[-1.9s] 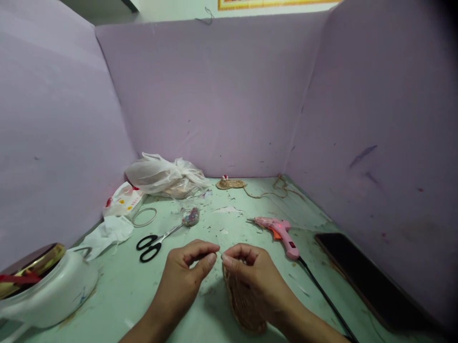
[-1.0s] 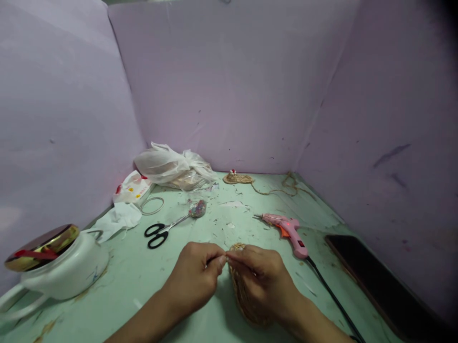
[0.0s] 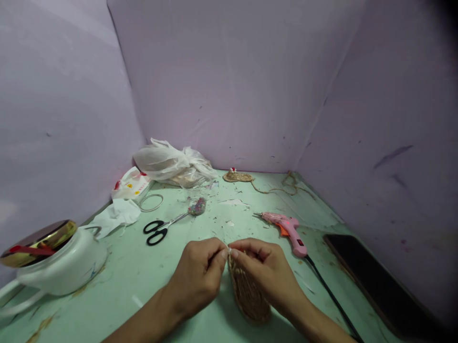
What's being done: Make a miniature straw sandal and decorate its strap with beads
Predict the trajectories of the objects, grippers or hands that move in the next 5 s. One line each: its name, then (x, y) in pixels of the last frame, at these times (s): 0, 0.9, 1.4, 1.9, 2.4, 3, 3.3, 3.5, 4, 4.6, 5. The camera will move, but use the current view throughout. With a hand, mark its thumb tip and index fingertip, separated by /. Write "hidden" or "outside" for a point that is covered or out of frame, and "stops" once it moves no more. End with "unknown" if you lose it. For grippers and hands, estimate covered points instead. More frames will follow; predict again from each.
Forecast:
left hand: (227, 250)/(228, 268) (229, 252)/(228, 270) (226, 262)/(237, 264) (231, 250)/(230, 265) (230, 251)/(223, 266) (213, 235)/(206, 262) (225, 251)/(235, 247) (227, 256)/(240, 258) (223, 264)/(237, 269) (229, 263)/(236, 275) (229, 267)/(238, 276)
right hand: (229, 252)/(226, 252) (236, 261)/(229, 264) (232, 250)/(234, 260) (232, 250)/(227, 245) (234, 260)/(223, 255) (239, 247)/(235, 256) (234, 250)/(233, 262) (232, 252)/(232, 267) (232, 257)/(232, 271) (231, 253)/(241, 276) (234, 259)/(239, 277)

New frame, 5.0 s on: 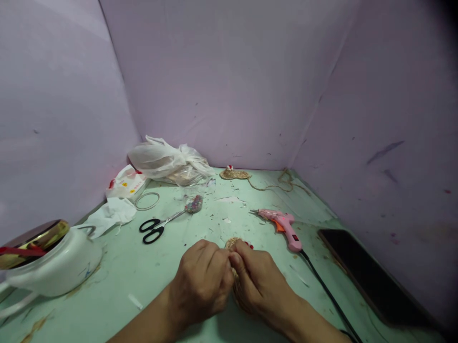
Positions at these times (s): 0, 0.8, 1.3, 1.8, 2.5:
left hand: (225, 263)/(234, 272) (226, 250)/(237, 250) (232, 231)/(226, 221) (251, 239)/(246, 247) (214, 226)/(214, 232)
right hand: (230, 255)/(235, 273) (230, 244)/(233, 270) (252, 226)/(245, 224) (244, 239)/(238, 237) (218, 208)/(213, 207)

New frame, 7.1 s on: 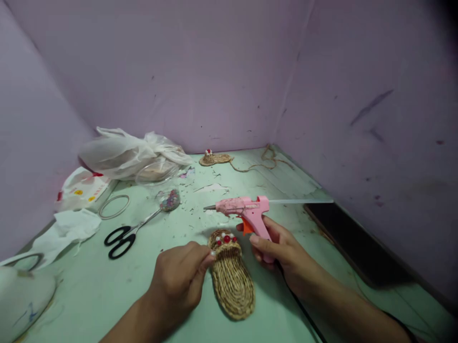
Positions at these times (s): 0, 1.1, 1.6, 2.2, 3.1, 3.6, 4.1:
pink hot glue gun: (248, 210) (237, 216) (237, 217) (251, 198) stops
white pearl bead: (213, 253) (223, 248) (221, 243) (227, 249) (224, 254) (223, 251) (222, 247)
left hand: (208, 258)/(214, 261) (215, 254)/(221, 253) (212, 253)/(214, 259) (210, 254)/(217, 255) (211, 267)/(215, 263) stops
right hand: (247, 236)/(247, 231) (247, 242)/(240, 225) (247, 242)/(239, 226) (255, 213)/(254, 215) (234, 254)/(227, 256) (228, 251)/(224, 250) (233, 248)/(223, 245)

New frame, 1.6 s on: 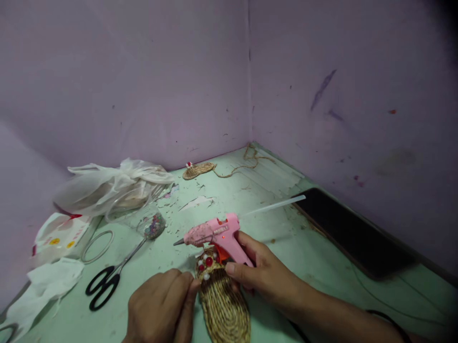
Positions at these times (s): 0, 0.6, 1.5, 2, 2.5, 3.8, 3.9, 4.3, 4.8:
pink hot glue gun: (219, 232) (235, 205) stops
white pearl bead: (201, 270) (205, 277) (205, 282) (205, 278) (204, 274) stops
left hand: (192, 285)/(194, 291) (187, 287)/(192, 290) (195, 300)/(199, 295) (197, 297)/(201, 294) (197, 299)/(201, 296) (193, 276)/(201, 272) (194, 276)/(202, 273) (195, 278)/(203, 271) (193, 277)/(201, 274)
right hand: (221, 267)/(217, 245) (236, 224)/(237, 226) (216, 280)/(209, 284) (209, 277)/(205, 277) (211, 275)/(199, 274) (218, 264)/(204, 257) stops

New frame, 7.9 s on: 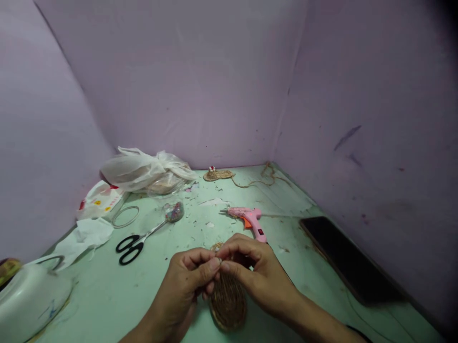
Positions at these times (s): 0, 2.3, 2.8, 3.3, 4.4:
pink hot glue gun: (249, 215) hidden hidden (285, 256) (232, 209)
white pearl bead: (219, 259) (207, 263) (206, 262) (206, 262) (212, 270)
left hand: (227, 262)/(221, 275) (207, 259)/(206, 268) (208, 259)/(206, 268) (208, 259)/(206, 267) (213, 264)/(214, 282)

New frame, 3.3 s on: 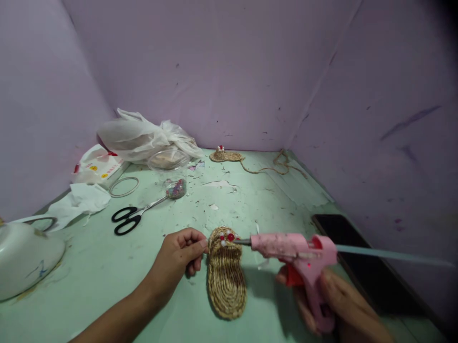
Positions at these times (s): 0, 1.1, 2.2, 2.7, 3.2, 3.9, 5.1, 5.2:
pink hot glue gun: (304, 252) (240, 192) stops
white pearl bead: (207, 244) (218, 257) (235, 248) (235, 245) (230, 244) (230, 244) (236, 241) (236, 241)
left hand: (210, 241)/(206, 249) (220, 252)/(218, 270) (237, 245)/(234, 268) (218, 244)/(216, 233) (219, 245)/(220, 239) (219, 243)/(221, 239) unknown
right hand: (317, 269)/(286, 284) (223, 256)/(211, 252) (242, 253)/(238, 257) (239, 250)/(239, 249) (237, 248)/(232, 247) (237, 245)/(233, 246) (269, 224)/(266, 227) (272, 221)/(267, 222)

